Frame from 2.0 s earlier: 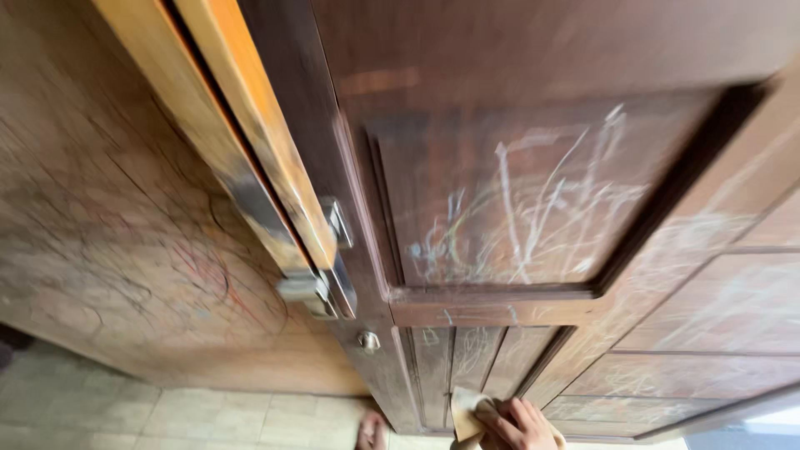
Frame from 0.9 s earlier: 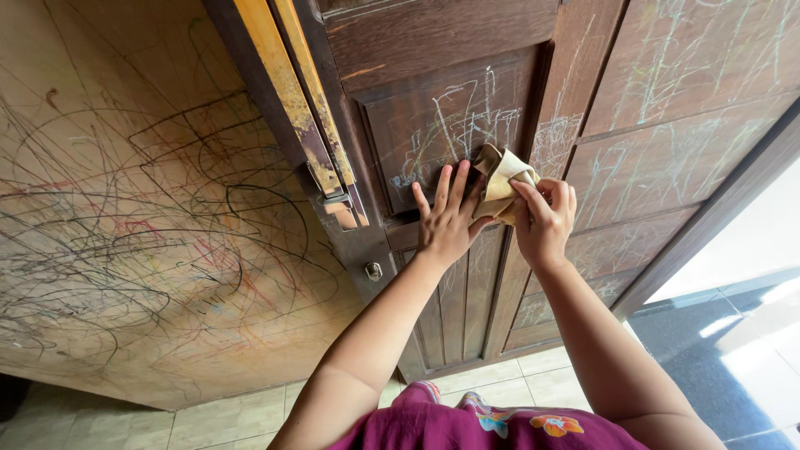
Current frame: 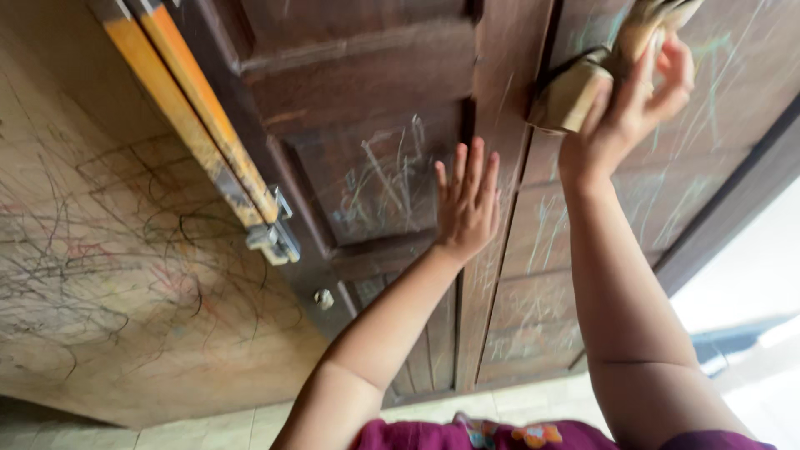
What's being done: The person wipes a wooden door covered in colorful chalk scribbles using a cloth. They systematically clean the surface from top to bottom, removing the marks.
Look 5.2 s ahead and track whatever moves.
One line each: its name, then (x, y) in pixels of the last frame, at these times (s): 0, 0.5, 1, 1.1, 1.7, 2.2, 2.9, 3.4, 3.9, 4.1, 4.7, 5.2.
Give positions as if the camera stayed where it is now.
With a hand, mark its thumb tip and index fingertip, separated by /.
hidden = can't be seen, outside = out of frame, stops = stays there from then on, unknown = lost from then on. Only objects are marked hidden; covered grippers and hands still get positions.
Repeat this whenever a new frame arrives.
beige cloth: (600, 69) (738, 28) (779, 13) (688, 27) (519, 74) (383, 169) (371, 159) (383, 205) (348, 211) (364, 243) (317, 179) (359, 200)
left hand: (499, 188)/(490, 151) (519, 144)/(525, 112) (530, 147)/(534, 117) (530, 148)/(533, 118) (488, 174)/(462, 147) (400, 188)/(352, 177) (385, 161)/(371, 144) (371, 188)/(364, 184) (341, 199)/(336, 192) (348, 226)/(342, 219) (311, 171)/(300, 160) (360, 182)/(353, 175)
right hand: (578, 80)/(609, 46) (766, 8)/outside outside outside (502, 100)/(500, 82) (421, 197)/(399, 173) (463, 153)/(448, 137) (461, 153)/(446, 139) (461, 143)/(447, 134) (463, 139)/(447, 128) (455, 148)/(440, 140) (459, 149)/(445, 139)

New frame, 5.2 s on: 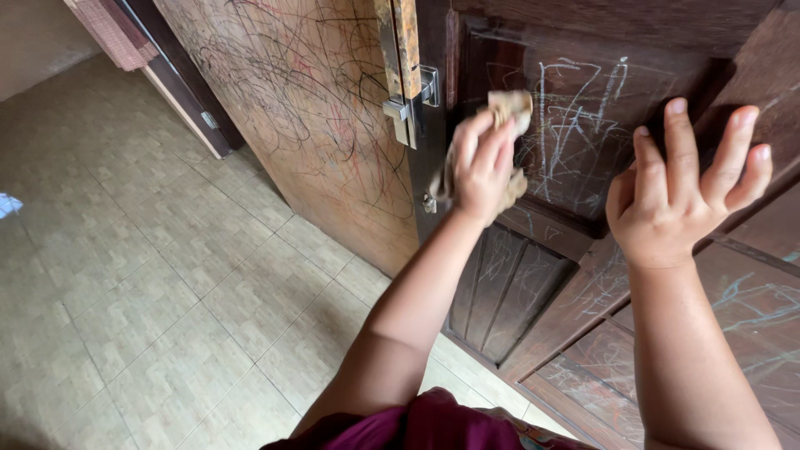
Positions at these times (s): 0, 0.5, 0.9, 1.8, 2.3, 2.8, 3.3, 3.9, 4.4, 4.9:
beige cloth: (498, 148) (490, 167) (510, 172) (521, 207) (540, 124) (539, 179) (556, 166) (596, 128) (574, 175) (589, 180)
left hand: (513, 129)/(509, 117) (519, 160)/(511, 155) (534, 146)/(526, 141) (558, 200)/(556, 193) (591, 110)/(589, 99) (597, 156)/(595, 147) (612, 163)/(614, 154) (661, 100)/(669, 79) (633, 179)/(641, 159) (620, 174)/(623, 161)
right hand: (656, 160)/(646, 136) (665, 189)/(660, 157) (677, 192)/(694, 157) (674, 195)/(698, 155) (670, 192)/(694, 154) (667, 195)/(692, 157) (664, 197)/(690, 157) (664, 195)/(690, 156) (656, 196)/(686, 157) (661, 196)/(685, 160)

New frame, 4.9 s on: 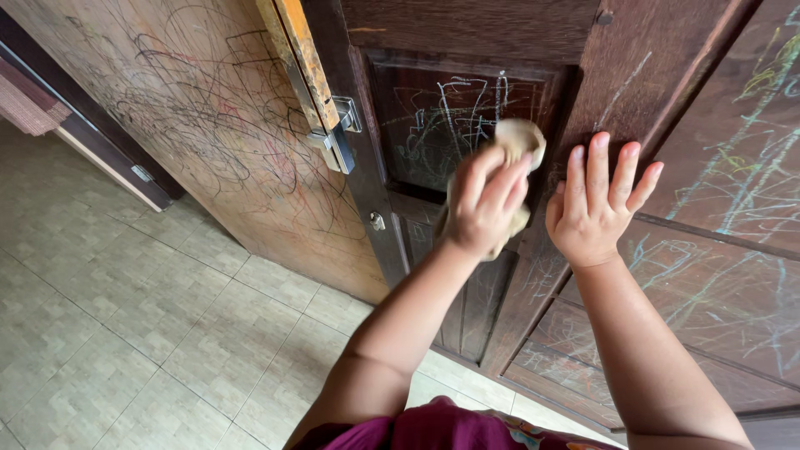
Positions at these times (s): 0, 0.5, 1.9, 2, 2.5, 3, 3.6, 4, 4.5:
beige cloth: (502, 181) (436, 129) (509, 268) (494, 268) (472, 327) (385, 390) (367, 283) (303, 124) (321, 129)
left hand: (528, 172)/(526, 160) (439, 88)/(447, 71) (519, 266)/(522, 258) (522, 265)/(525, 257) (493, 311)/(496, 302) (420, 369)/(420, 357) (339, 229)/(332, 216) (261, 104)/(276, 84) (259, 97)/(282, 84)
right hand: (570, 184)/(581, 149) (570, 186)/(578, 153) (565, 211)/(583, 179) (572, 216)/(585, 183) (518, 371)/(523, 337) (397, 398)/(445, 378) (378, 289)/(380, 253) (315, 96)/(281, 51) (320, 159)/(298, 128)

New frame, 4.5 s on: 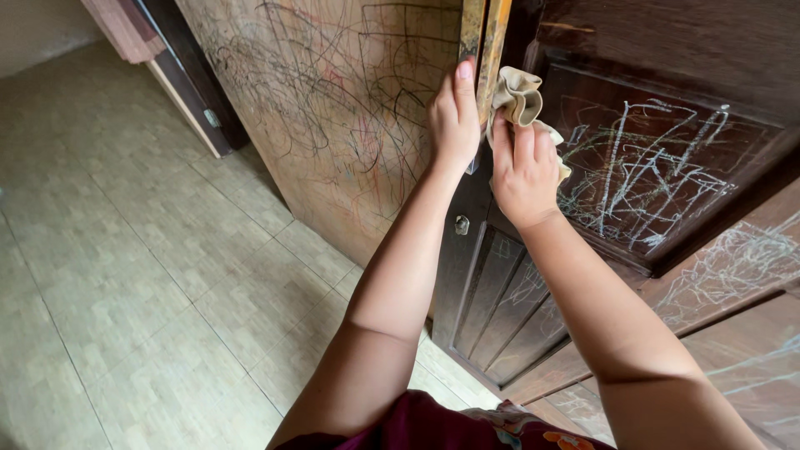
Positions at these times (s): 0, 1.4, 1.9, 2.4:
beige cloth: (522, 115) (595, 224) (637, 177) (624, 215)
left hand: (462, 71)/(473, 62) (495, 75)/(473, 89) (498, 76)/(471, 94) (586, 172)/(575, 118)
right hand: (505, 146)/(500, 110) (583, 229)/(579, 220) (608, 174)/(611, 156) (612, 227)/(624, 204)

